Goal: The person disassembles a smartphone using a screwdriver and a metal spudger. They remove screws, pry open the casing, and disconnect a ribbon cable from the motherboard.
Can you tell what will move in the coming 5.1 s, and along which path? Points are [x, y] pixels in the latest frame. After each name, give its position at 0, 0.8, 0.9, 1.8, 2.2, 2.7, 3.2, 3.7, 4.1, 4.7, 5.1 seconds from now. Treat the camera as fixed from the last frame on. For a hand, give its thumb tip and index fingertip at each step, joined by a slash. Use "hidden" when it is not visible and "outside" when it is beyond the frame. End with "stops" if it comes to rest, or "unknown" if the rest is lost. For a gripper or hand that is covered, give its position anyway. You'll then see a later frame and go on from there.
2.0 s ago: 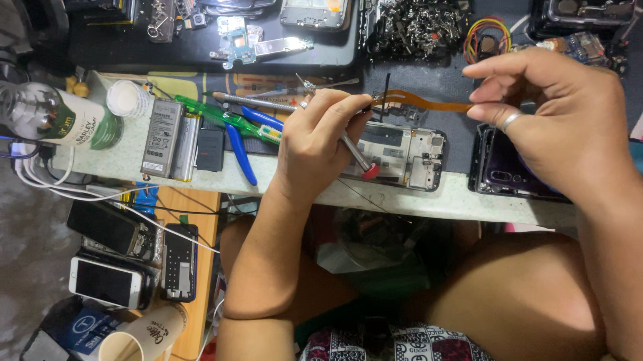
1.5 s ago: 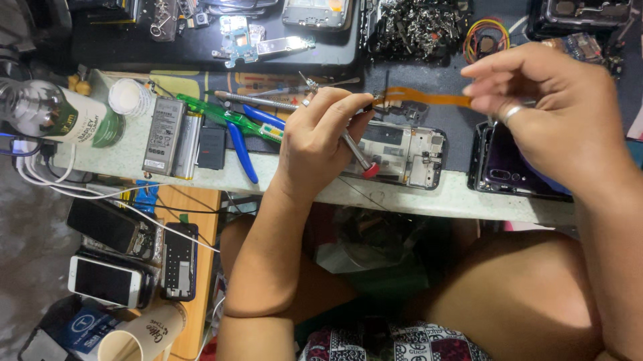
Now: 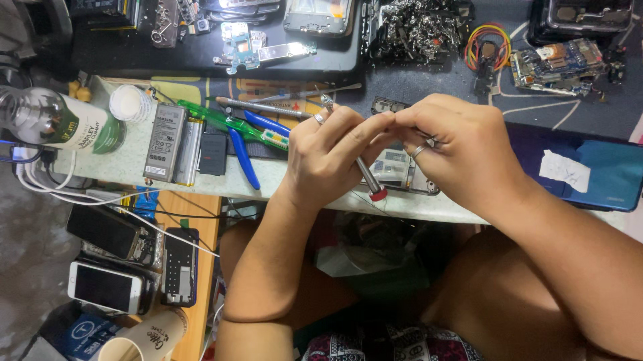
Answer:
silver screwdriver with red cap: [353, 152] [319, 139] [315, 135] [322, 118] [321, 118] [324, 117] [325, 116] [330, 132] [336, 146] [341, 160] [340, 154]
orange ribbon cable: [427, 138] [443, 98] [453, 91] [470, 98] [458, 102] [457, 104] [457, 104] [461, 121] [421, 141] [418, 143] [424, 140]
thin black strip: hidden hidden hidden hidden [356, 108] [367, 118] stops
small black rubber cap: hidden [419, 99] [431, 92] [429, 74] [413, 80] [411, 86] [411, 86] [430, 83] [431, 90] [433, 103] [437, 100]
left hand: [390, 134]/[387, 113] [349, 103]/[342, 99] [342, 98]/[334, 92] [343, 98]/[336, 95] [344, 96]/[332, 101] [342, 103]/[331, 114] [340, 100]/[332, 103] [344, 108]/[342, 94] [358, 119]/[364, 101] [379, 139]/[379, 128] [376, 128]/[372, 119]
right hand: [404, 132]/[397, 118] [448, 86]/[442, 77] [464, 83]/[460, 75] [461, 85]/[461, 67] [452, 90]/[448, 76] [453, 93]/[445, 78] [454, 92]/[444, 77] [446, 100]/[436, 82] [420, 111]/[407, 110] [416, 119]/[408, 109] [422, 107]/[413, 105]

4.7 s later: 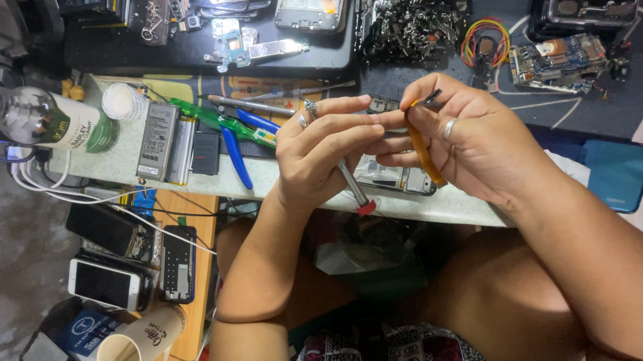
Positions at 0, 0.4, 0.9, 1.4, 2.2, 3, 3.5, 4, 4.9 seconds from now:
silver screwdriver with red cap: [337, 158] [336, 152] [345, 145] [350, 139] [336, 133] [323, 117] [329, 130] [341, 136] [335, 130]
orange ribbon cable: [417, 140] [423, 137] [429, 131] [436, 131] [448, 119] [465, 96] [446, 96] [409, 112] [417, 100]
small black rubber cap: [432, 98] [436, 95] [444, 86] [442, 97] [458, 79] [427, 78] [410, 78] [380, 110] [364, 103]
left hand: [376, 136]/[376, 125] [373, 125]/[369, 116] [366, 134]/[385, 110] [380, 129]/[385, 118] [354, 113]/[364, 101] [324, 110]/[341, 87] [369, 106]/[352, 87] [382, 122]/[368, 107] [361, 111]/[357, 106]
right hand: [415, 115]/[407, 105] [421, 103]/[411, 101] [428, 94]/[420, 95] [431, 102]/[426, 96] [444, 86]/[436, 85] [459, 71]/[452, 63] [445, 89]/[440, 80] [415, 116]/[409, 102] [466, 95]/[463, 86]

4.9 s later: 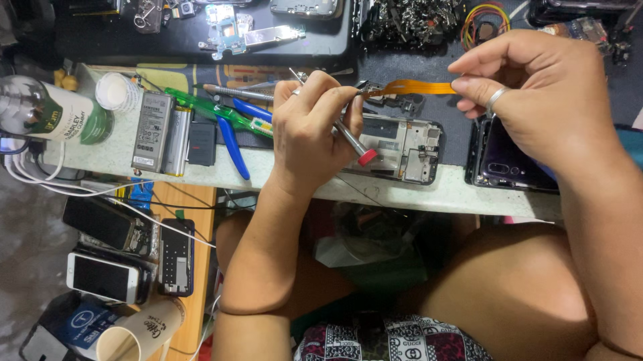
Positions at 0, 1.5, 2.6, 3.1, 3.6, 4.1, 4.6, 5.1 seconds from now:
silver screwdriver with red cap: [334, 119] [343, 129] [343, 130] [342, 126] [330, 116] [342, 130] [336, 129] [341, 135]
orange ribbon cable: [417, 87] [398, 113] [397, 114] [398, 97] [426, 101] [393, 109] [391, 107] [391, 119]
small black rubber cap: [363, 91] [381, 110] [383, 113] [380, 103] [394, 71] stops
left hand: [360, 99]/[355, 94] [376, 114]/[375, 99] [376, 111]/[372, 106] [371, 106]/[367, 101] [352, 101]/[359, 76] [375, 112]/[369, 108] [377, 111]/[367, 101] [377, 117]/[370, 111]
right hand: [466, 82]/[464, 73] [395, 125]/[400, 116] [397, 120]/[395, 113] [403, 109]/[403, 96] [400, 108]/[404, 103] [392, 115]/[393, 105] [391, 117]/[397, 108] [389, 128]/[391, 120]

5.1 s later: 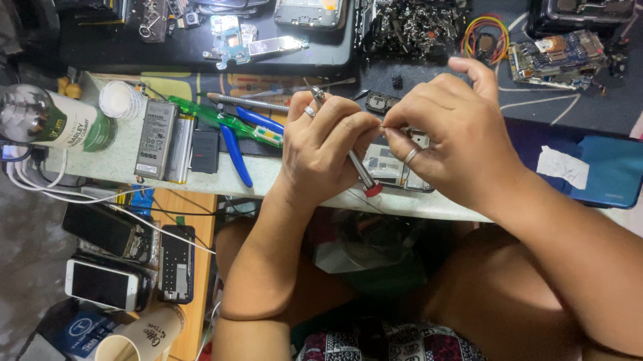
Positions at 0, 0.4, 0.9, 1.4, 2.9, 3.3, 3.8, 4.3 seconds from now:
silver screwdriver with red cap: [345, 143] [339, 139] [343, 143] [340, 142] [337, 142] stops
orange ribbon cable: [394, 127] [390, 124] [391, 127] [396, 123] [395, 126] [414, 127] [390, 127] [387, 129]
left hand: [380, 126]/[374, 121] [376, 120]/[367, 116] [379, 126]/[372, 118] [377, 124]/[369, 115] [374, 124]/[368, 114] [373, 122]/[364, 114] [375, 128]/[361, 120] [380, 129]/[358, 123]

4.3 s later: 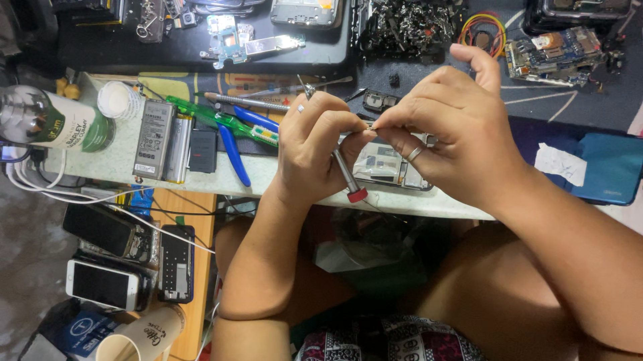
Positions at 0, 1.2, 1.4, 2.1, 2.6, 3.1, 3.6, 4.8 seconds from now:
orange ribbon cable: [384, 128] [389, 126] [399, 126] [392, 127] [392, 129] [394, 136] [393, 130] [401, 127]
left hand: [377, 129]/[356, 123] [372, 128]/[357, 120] [374, 134]/[363, 113] [372, 132]/[365, 122] [373, 132]/[366, 121] [377, 138]/[368, 129] [371, 131]/[362, 123] [367, 128]/[358, 123]
right hand: [385, 134]/[387, 129] [384, 137]/[389, 127] [386, 136]/[391, 126] [386, 137]/[389, 130] [387, 139]/[393, 129] [390, 146]/[392, 140] [388, 142]/[391, 132] [385, 142]/[386, 122]

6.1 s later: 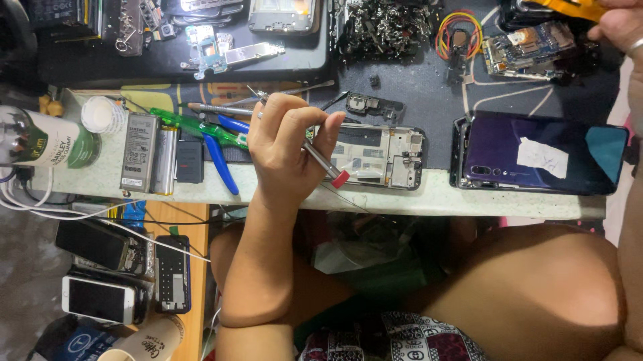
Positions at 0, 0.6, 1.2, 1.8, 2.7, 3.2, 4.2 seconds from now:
silver screwdriver with red cap: [300, 138] [299, 142] [258, 159] [280, 151] [278, 136] [260, 132] [271, 108]
orange ribbon cable: [575, 8] [510, 32] [445, 76] [543, 31] hidden hidden hidden
left hand: [341, 111]/[321, 118] [341, 114]/[319, 123] [263, 181]/[280, 120] [313, 113]/[297, 111] [301, 115]/[265, 103] [290, 119]/[242, 118] [307, 114]/[199, 86]
right hand: [612, 37]/[596, 37] [552, 32]/[542, 25] [466, 85]/[468, 66] [572, 52]/[570, 32] [606, 37]/[585, 36] [440, 129]/[436, 106] [377, 196]/[360, 139]

